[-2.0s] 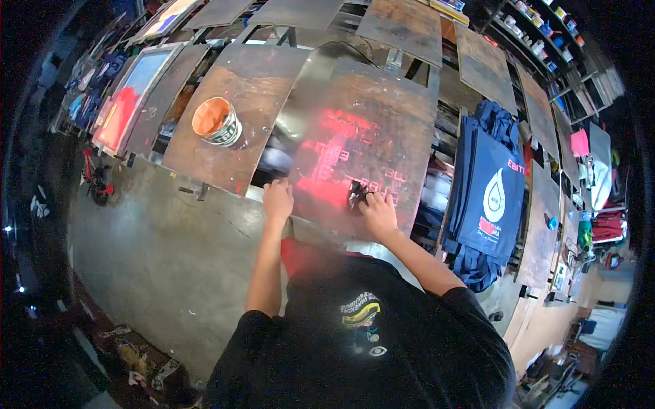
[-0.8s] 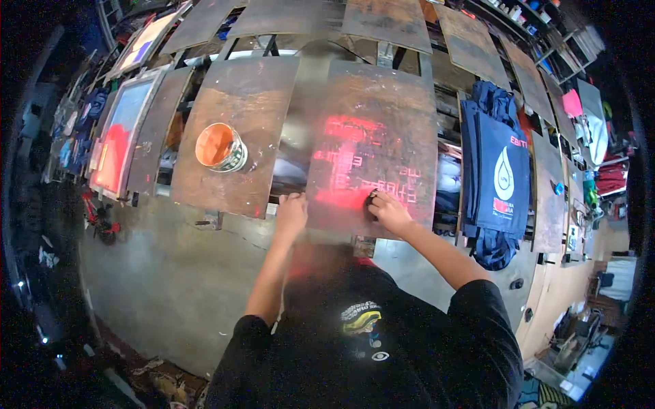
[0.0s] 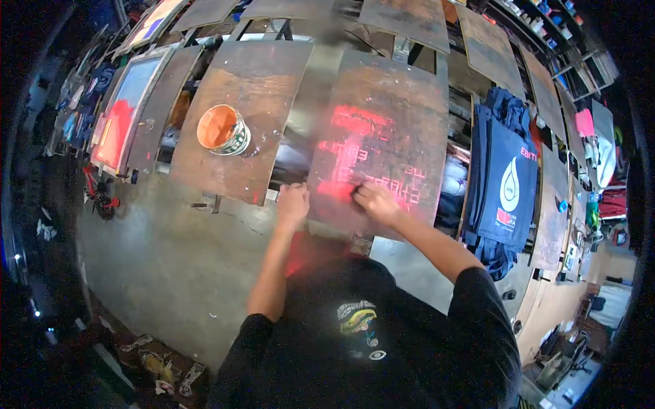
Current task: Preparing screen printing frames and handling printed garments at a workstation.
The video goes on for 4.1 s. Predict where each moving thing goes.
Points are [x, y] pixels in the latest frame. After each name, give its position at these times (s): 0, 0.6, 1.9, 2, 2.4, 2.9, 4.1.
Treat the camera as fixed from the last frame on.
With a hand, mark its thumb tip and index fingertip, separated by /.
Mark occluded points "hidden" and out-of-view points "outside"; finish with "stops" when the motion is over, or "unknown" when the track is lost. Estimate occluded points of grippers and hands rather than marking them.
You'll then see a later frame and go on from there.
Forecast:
black ink-stained rag: [358, 196] [343, 191] [384, 201] [374, 202] [377, 201] [373, 202] [346, 193]
right hand: [363, 204]/[358, 198] [355, 200]/[348, 195] [392, 215]/[387, 208] [383, 213]/[378, 206] [389, 213]/[384, 209] [385, 213]/[378, 208] [359, 203]/[353, 197]

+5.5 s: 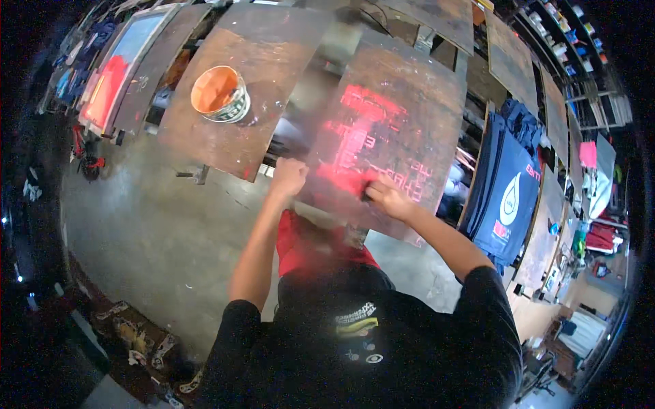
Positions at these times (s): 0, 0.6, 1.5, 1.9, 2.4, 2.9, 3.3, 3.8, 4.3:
black ink-stained rag: [367, 191] [357, 180] [367, 177] [379, 180] [379, 181] [368, 181] [389, 191] [384, 186] [349, 163]
left hand: [305, 169]/[302, 174] [301, 168]/[293, 173] [304, 170]/[298, 172] [305, 166]/[291, 171] [303, 163]/[291, 167] [302, 165]/[287, 169] [309, 164]/[292, 171] [307, 162]/[296, 165] [306, 161]/[302, 168]
right hand: [375, 202]/[370, 195] [365, 195]/[358, 187] [376, 188]/[372, 186] [384, 190]/[379, 188] [382, 192]/[379, 190] [375, 190]/[370, 189] [397, 202]/[391, 198] [386, 199]/[381, 194] [350, 178]/[349, 174]

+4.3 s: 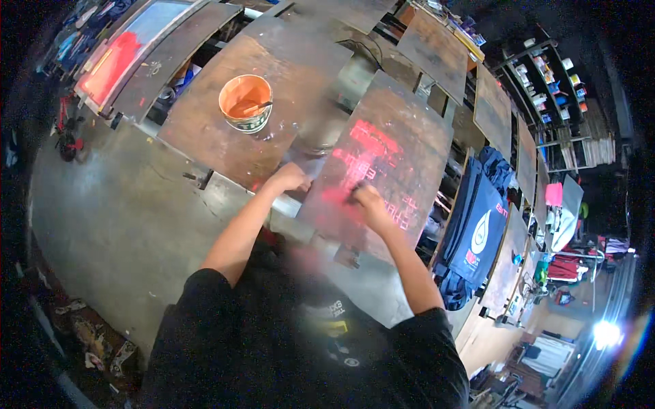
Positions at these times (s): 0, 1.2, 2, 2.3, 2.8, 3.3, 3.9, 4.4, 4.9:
black ink-stained rag: [356, 191] [333, 175] [384, 207] [366, 208] [375, 218] [384, 210] [360, 196] [335, 190] [391, 182]
left hand: [312, 182]/[305, 188] [292, 208]/[292, 206] [302, 198]/[294, 203] [304, 200]/[297, 206] [303, 208]/[296, 204] [297, 207]/[293, 202] [299, 208]/[295, 203] [300, 207]/[297, 204] [321, 198]/[319, 190]
right hand: [354, 204]/[355, 201] [337, 178]/[333, 173] [385, 214]/[382, 210] [368, 215]/[365, 212] [378, 227]/[373, 221] [385, 221]/[382, 217] [363, 203]/[361, 201] [339, 197]/[338, 194] [406, 178]/[392, 163]

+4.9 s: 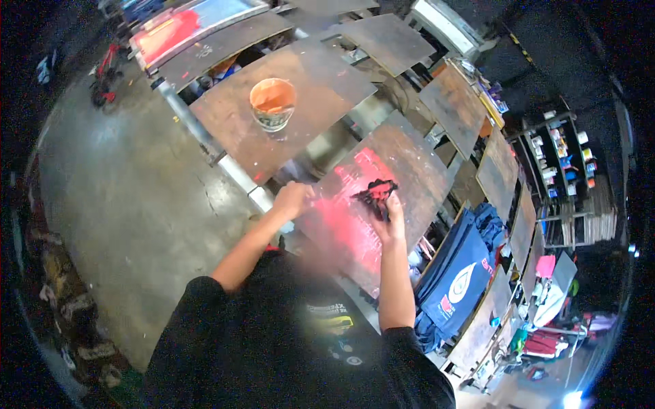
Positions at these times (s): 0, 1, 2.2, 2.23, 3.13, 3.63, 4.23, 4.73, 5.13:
black ink-stained rag: [376, 197] [395, 265] [389, 240] [391, 240] [323, 205] [338, 230] [383, 237] [382, 285] [361, 246]
left hand: [311, 205]/[311, 197] [320, 230]/[336, 218] [297, 239]/[296, 236] [299, 237]/[298, 234] [301, 212]/[301, 202] [306, 215]/[306, 206] [303, 219]/[302, 210] [306, 225]/[304, 217] [313, 226]/[313, 219]
right hand: [389, 195]/[381, 182] [402, 267]/[401, 263] [397, 237]/[384, 228] [398, 238]/[385, 228] [323, 205]/[326, 198] [340, 234]/[340, 230] [385, 242]/[381, 240] [381, 276]/[376, 273] [363, 257]/[360, 252]

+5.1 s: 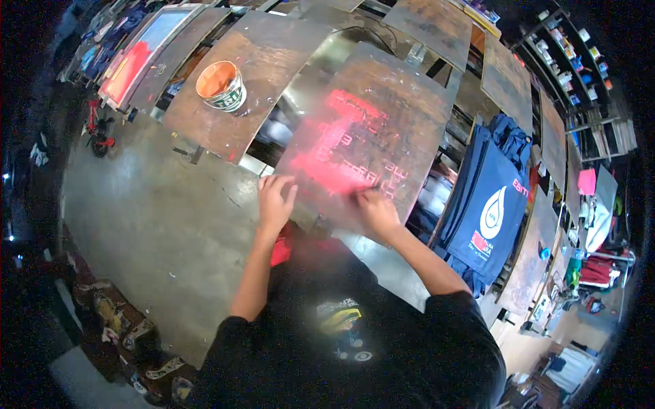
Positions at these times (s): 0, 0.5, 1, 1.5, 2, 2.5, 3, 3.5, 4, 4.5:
black ink-stained rag: [360, 195] [355, 203] [189, 178] [187, 163] [251, 16] [258, 56] stops
left hand: [295, 188]/[294, 181] [291, 187]/[292, 178] [161, 201]/[166, 185] [155, 195]/[158, 182] [168, 139]/[171, 136] [168, 127]/[172, 127] [178, 134]/[184, 133] [225, 214]/[248, 223] [283, 220]/[293, 201] [312, 193]/[319, 169]
right hand: [367, 208]/[363, 203] [365, 207]/[359, 197] [192, 174]/[191, 163] [189, 153]/[191, 144] [251, 21]/[258, 13] [261, 64]/[260, 60] [248, 106]/[250, 103] [199, 234]/[217, 223] [280, 294]/[306, 292] [354, 295]/[370, 289]

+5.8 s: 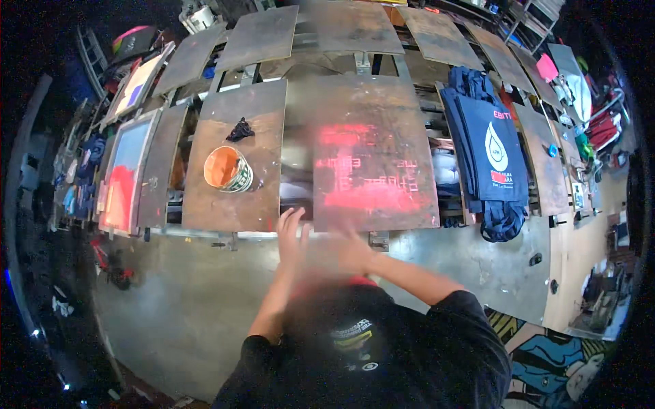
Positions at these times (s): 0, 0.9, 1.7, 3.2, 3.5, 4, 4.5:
black ink-stained rag: [241, 130] [241, 130] [241, 130] [311, 206] [332, 201] [386, 199] [378, 182]
left hand: [308, 226]/[302, 211] [267, 192]/[274, 183] [198, 200]/[211, 208] [297, 211]/[290, 190] [318, 205]/[311, 183] [348, 190]/[347, 180] [324, 193]/[323, 187]
right hand: [331, 249]/[330, 223] [285, 249]/[281, 233] [289, 159]/[286, 161] [308, 206]/[308, 194] [327, 202]/[328, 187] [398, 189]/[377, 175] [379, 178]/[382, 171]

